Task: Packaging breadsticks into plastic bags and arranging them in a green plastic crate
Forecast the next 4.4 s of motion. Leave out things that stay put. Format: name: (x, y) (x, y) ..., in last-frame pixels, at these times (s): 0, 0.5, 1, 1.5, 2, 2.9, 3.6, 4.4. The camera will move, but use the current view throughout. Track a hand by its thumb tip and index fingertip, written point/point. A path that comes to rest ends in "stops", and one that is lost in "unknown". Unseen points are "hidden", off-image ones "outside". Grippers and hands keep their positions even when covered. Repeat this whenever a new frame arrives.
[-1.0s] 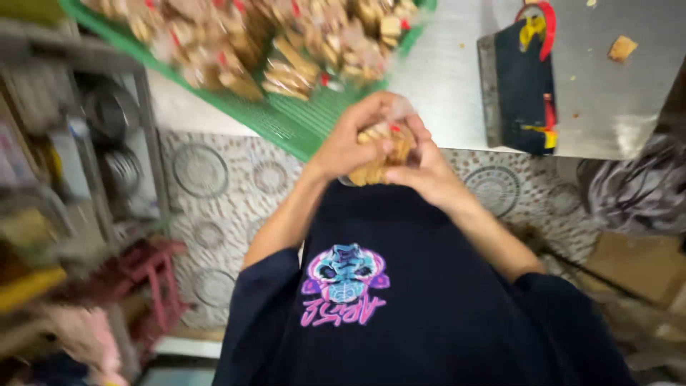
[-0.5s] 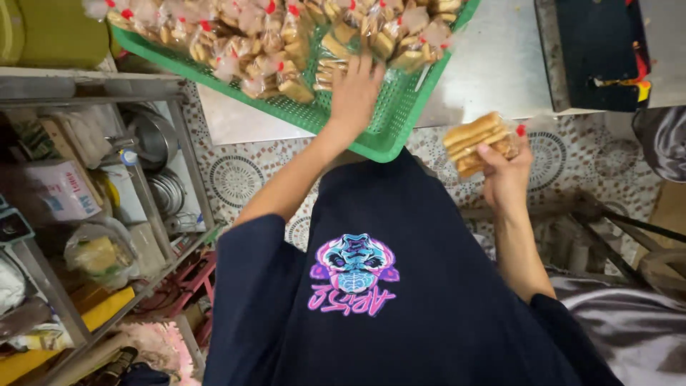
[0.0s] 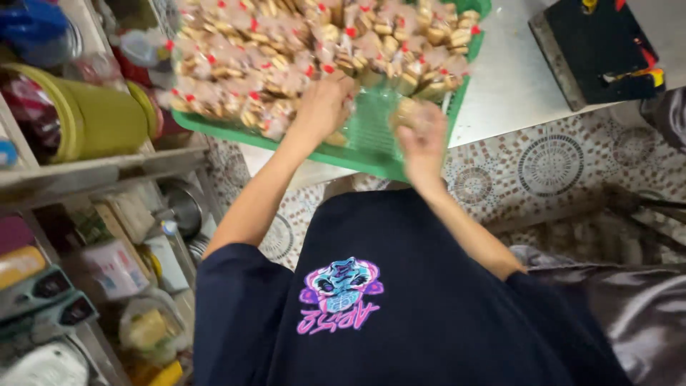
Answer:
clear bag of breadsticks with red tape: (414, 120) (338, 111) hidden hidden hidden hidden hidden hidden
green plastic crate of bagged breadsticks: (327, 73) (327, 73) (316, 60) (321, 54) (319, 34) outside stops
left hand: (340, 101)/(350, 96) (145, 93)/(108, 82) (152, 80)/(160, 74) (157, 32)/(171, 31) outside outside outside (399, 134)/(388, 133)
right hand: (402, 128)/(425, 102) (322, 141)/(365, 83) (422, 131)/(441, 113) (415, 156)/(430, 142) (412, 149)/(436, 153) outside outside outside

